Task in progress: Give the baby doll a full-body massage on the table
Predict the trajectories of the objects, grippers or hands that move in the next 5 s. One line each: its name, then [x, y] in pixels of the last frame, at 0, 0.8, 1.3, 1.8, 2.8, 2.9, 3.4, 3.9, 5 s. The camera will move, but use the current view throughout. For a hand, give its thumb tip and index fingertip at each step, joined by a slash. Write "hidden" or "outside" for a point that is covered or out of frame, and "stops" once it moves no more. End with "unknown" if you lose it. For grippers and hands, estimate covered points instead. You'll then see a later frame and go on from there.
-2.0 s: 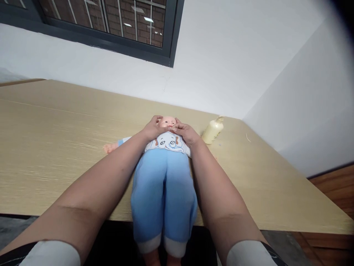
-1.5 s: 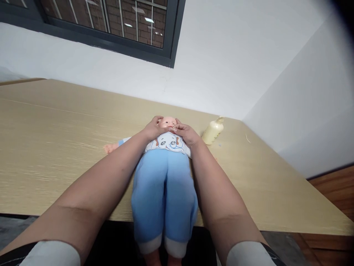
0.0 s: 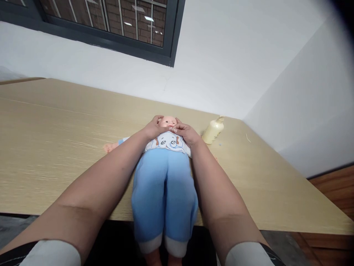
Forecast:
right hand: [172, 131]/[172, 129] [172, 130]/[172, 129] [172, 131]/[172, 128] [173, 130]/[174, 129] [173, 130]/[174, 129] [174, 130]/[175, 129] [176, 130]/[177, 130] [175, 130]/[176, 130] [183, 123]/[183, 124]

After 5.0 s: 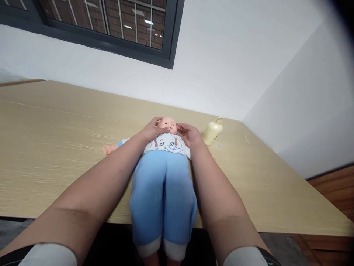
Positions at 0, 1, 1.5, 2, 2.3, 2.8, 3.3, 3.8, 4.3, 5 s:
right hand: [182, 124]/[182, 125] [175, 130]/[175, 119] [171, 134]/[176, 119] [171, 131]/[177, 119] [170, 133]/[176, 119] [173, 129]/[177, 120] [174, 130]/[177, 120] [170, 133]/[174, 121] [172, 130]/[174, 121] [174, 127]/[173, 124]

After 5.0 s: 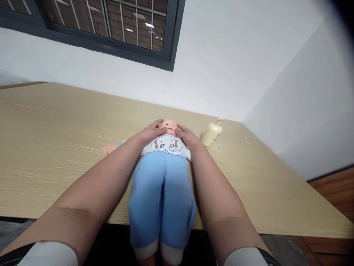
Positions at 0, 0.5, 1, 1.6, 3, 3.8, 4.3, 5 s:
left hand: [168, 129]/[164, 120] [167, 132]/[166, 121] [165, 119]/[160, 113] [212, 110]/[215, 115] [143, 95]/[159, 97] [139, 90]/[158, 93] [143, 90]/[155, 95] [149, 92]/[164, 97]
right hand: [173, 129]/[173, 125] [176, 131]/[175, 124] [197, 109]/[194, 104] [222, 117]/[215, 120] [144, 127]/[143, 108] [137, 133]/[141, 106] [147, 130]/[149, 112] [145, 123]/[151, 108]

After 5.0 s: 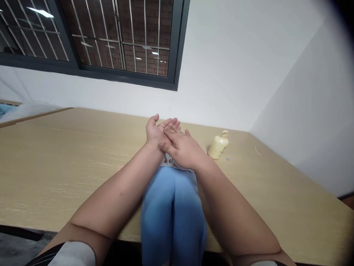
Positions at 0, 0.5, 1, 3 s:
left hand: [159, 114]/[171, 116] [164, 117]/[177, 118] [163, 120]/[172, 117] [180, 169]/[180, 154]
right hand: [158, 143]/[161, 128] [154, 153]/[159, 126] [157, 154]/[160, 140] [155, 191]/[158, 154]

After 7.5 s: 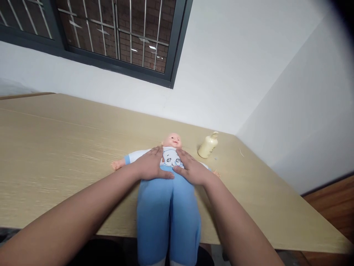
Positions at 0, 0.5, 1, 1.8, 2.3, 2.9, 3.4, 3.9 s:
baby doll in blue and white outfit: [171, 186] [171, 187] [171, 186] [170, 186] [170, 183] [169, 183] [167, 183] [163, 182]
left hand: [172, 176]/[167, 152] [180, 182]/[185, 158] [175, 169]/[168, 152] [173, 172]/[168, 151] [163, 161]/[163, 152] [149, 166]/[151, 155] [143, 158]/[144, 155] [134, 156]/[132, 156]

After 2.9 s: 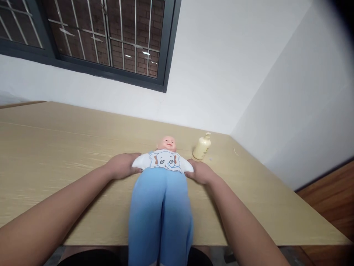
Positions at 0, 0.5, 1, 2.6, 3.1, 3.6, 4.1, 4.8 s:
baby doll in blue and white outfit: [164, 186] [162, 186] [159, 186] [160, 178] [159, 178] stops
left hand: [143, 170]/[145, 160] [137, 163]/[139, 160] [128, 161]/[126, 162] [120, 153]/[117, 153] stops
right hand: [186, 174]/[185, 166] [192, 169]/[191, 167] [195, 170]/[195, 169] [201, 166]/[205, 165] [203, 161]/[200, 161] [202, 160]/[204, 162] [201, 161]/[198, 160] [201, 157]/[203, 163]

